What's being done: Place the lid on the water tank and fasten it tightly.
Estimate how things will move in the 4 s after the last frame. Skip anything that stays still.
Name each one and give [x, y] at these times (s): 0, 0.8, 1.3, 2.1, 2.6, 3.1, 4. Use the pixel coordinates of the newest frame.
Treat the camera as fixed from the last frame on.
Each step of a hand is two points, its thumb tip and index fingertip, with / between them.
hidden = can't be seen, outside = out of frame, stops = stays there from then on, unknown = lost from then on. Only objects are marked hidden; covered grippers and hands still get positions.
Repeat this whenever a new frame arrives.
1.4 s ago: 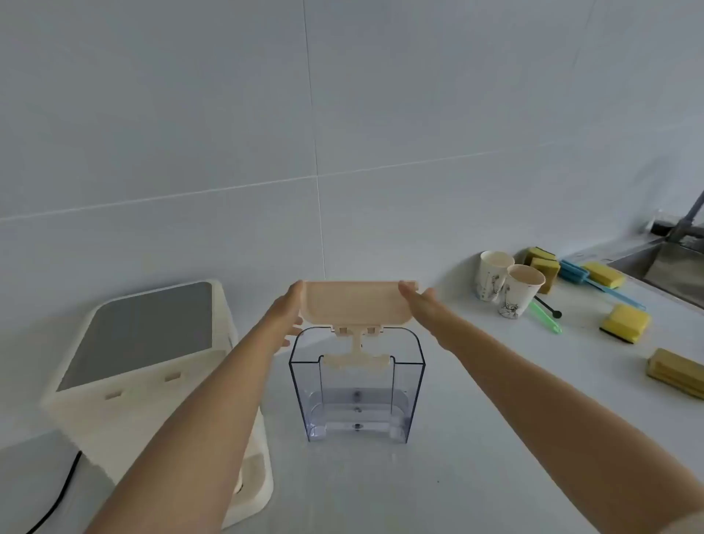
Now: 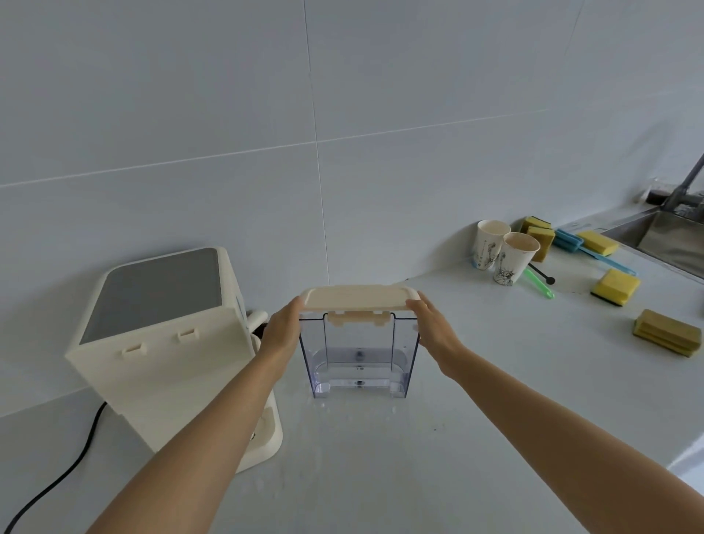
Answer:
cream plastic tank lid: [360, 298] [360, 303] [357, 302] [350, 319] [344, 320] stops
clear plastic water tank: [360, 353] [360, 353] [360, 353] [357, 374] [346, 384] [349, 384] [347, 368]
left hand: [304, 295]/[305, 318] [312, 309]/[297, 328] [326, 309]/[310, 329] [325, 296]/[328, 299] [341, 286]/[337, 287] [380, 330]/[330, 308] [349, 347]/[326, 321]
right hand: [409, 299]/[403, 289] [406, 280]/[411, 276] [387, 292]/[387, 284] [361, 332]/[386, 331] [344, 329]/[363, 347] [331, 282]/[327, 275] [342, 294]/[346, 292]

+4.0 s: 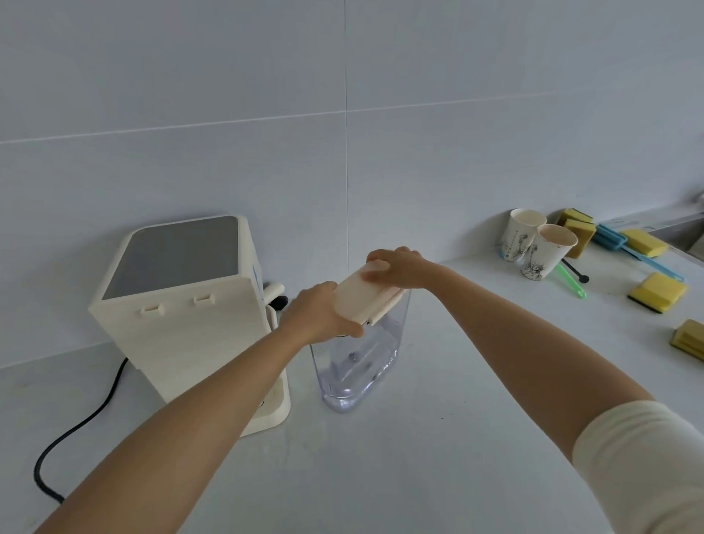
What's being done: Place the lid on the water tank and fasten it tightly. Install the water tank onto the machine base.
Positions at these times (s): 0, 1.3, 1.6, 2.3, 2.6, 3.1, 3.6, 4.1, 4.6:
cream plastic tank lid: [362, 295] [369, 292] [369, 291] [363, 292] [332, 278] [214, 260] [152, 257] [166, 273] [181, 299]
clear plastic water tank: [359, 348] [366, 344] [366, 343] [361, 347] [337, 345] [234, 343] [180, 341] [188, 352] [199, 370]
left hand: [362, 328]/[341, 300] [347, 344]/[324, 298] [352, 352]/[324, 308] [341, 357]/[326, 318] [311, 355]/[296, 316] [193, 360]/[185, 311] [134, 356]/[117, 316] [143, 365]/[131, 326] [155, 385]/[150, 341]
right hand: [359, 273]/[364, 272] [398, 329]/[434, 269] [391, 351]/[416, 298] [383, 358]/[406, 308] [364, 353]/[383, 298] [261, 344]/[281, 284] [210, 337]/[231, 281] [211, 352]/[237, 295] [220, 370]/[244, 308]

